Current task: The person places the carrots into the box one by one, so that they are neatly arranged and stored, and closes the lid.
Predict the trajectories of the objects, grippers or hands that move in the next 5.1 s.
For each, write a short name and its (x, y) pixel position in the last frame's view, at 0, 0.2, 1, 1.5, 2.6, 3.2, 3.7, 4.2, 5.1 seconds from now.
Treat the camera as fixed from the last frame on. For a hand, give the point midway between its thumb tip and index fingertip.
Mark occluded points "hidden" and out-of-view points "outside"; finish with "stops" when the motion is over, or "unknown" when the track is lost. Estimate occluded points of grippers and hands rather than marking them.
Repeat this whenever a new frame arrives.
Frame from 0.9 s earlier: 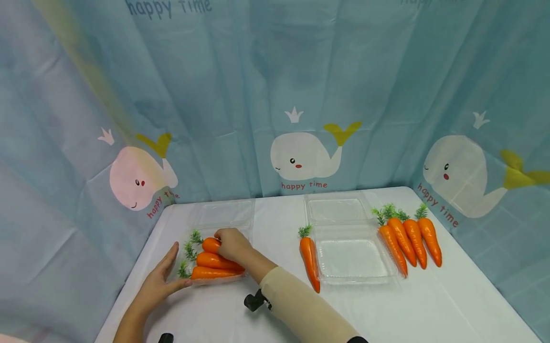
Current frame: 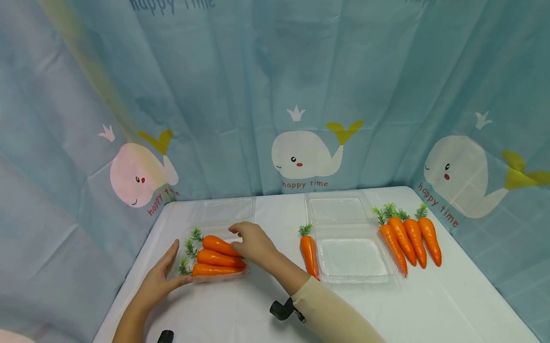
orange toy carrot: (309, 257) (309, 257) (309, 257) (309, 257) (300, 250) (294, 253) (289, 258) stops
right hand: (224, 239) (233, 239) (269, 236) (278, 237) (280, 235) (281, 241) (279, 246) (276, 250) (276, 251)

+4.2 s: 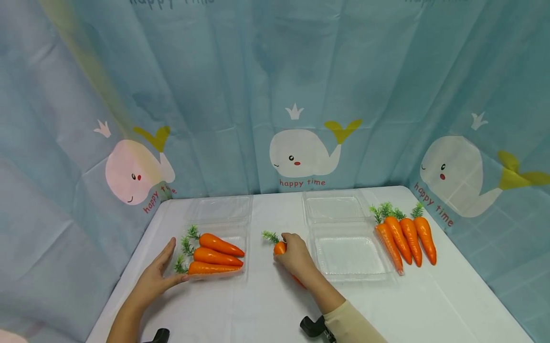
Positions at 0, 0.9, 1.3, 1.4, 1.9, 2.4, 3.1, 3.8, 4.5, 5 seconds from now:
orange toy carrot: (286, 258) (284, 255) (280, 246) (278, 243) (265, 237) (250, 232) (232, 227) (216, 231) (213, 240) (212, 243)
right hand: (273, 248) (273, 249) (266, 239) (264, 236) (250, 231) (235, 228) (217, 223) (200, 226) (197, 236) (198, 241)

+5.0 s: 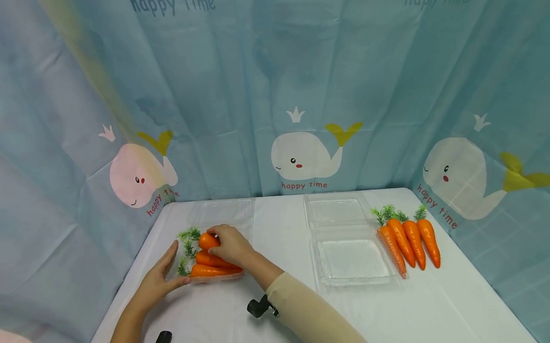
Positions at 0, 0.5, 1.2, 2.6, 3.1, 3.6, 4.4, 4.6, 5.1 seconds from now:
left hand: (177, 261) (177, 261) (175, 261) (164, 257) (163, 240) (163, 230) (175, 227) stops
right hand: (200, 244) (199, 247) (209, 249) (234, 235) (244, 224) stops

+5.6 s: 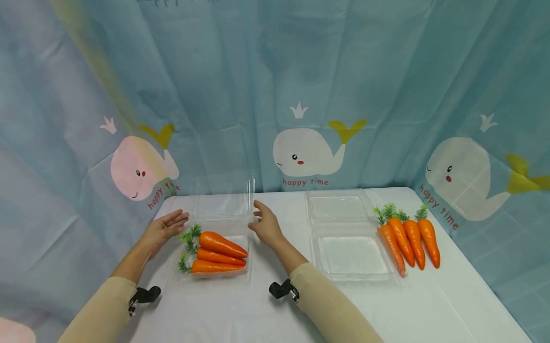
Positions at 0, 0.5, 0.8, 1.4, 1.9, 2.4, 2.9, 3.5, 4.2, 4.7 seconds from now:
clear plastic clamshell box: (218, 234) (218, 230) (217, 229) (215, 229) (213, 235) (213, 236) (217, 229) (223, 225) stops
left hand: (174, 219) (178, 212) (175, 202) (163, 199) (159, 210) (160, 217) (167, 220) (177, 222) (182, 229) (182, 234)
right hand: (245, 213) (245, 201) (246, 194) (242, 195) (237, 207) (237, 212) (242, 213) (247, 215) (249, 222) (250, 226)

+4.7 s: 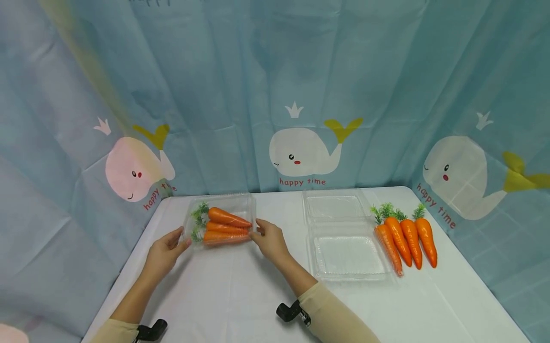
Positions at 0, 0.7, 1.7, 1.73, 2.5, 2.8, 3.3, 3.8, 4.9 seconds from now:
left hand: (178, 235) (178, 236) (174, 238) (174, 239) (177, 245) (176, 245) (176, 246) (177, 246) (167, 238)
right hand: (246, 227) (247, 228) (248, 231) (247, 231) (244, 236) (243, 237) (243, 237) (243, 237) (249, 238)

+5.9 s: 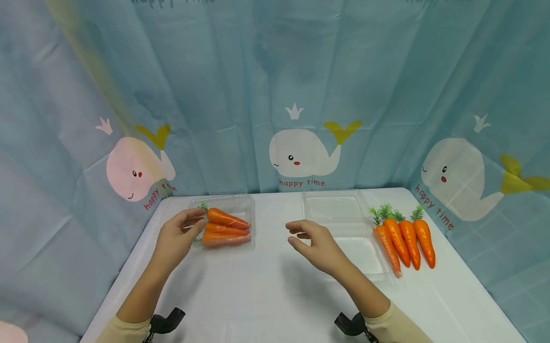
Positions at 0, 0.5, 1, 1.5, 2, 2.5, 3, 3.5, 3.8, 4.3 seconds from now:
left hand: (197, 217) (241, 226) (278, 239) (304, 249) (312, 255) (317, 259) stops
right hand: (282, 235) (312, 232) (344, 229) (379, 223) (394, 221) (411, 222) (427, 230) (426, 237) stops

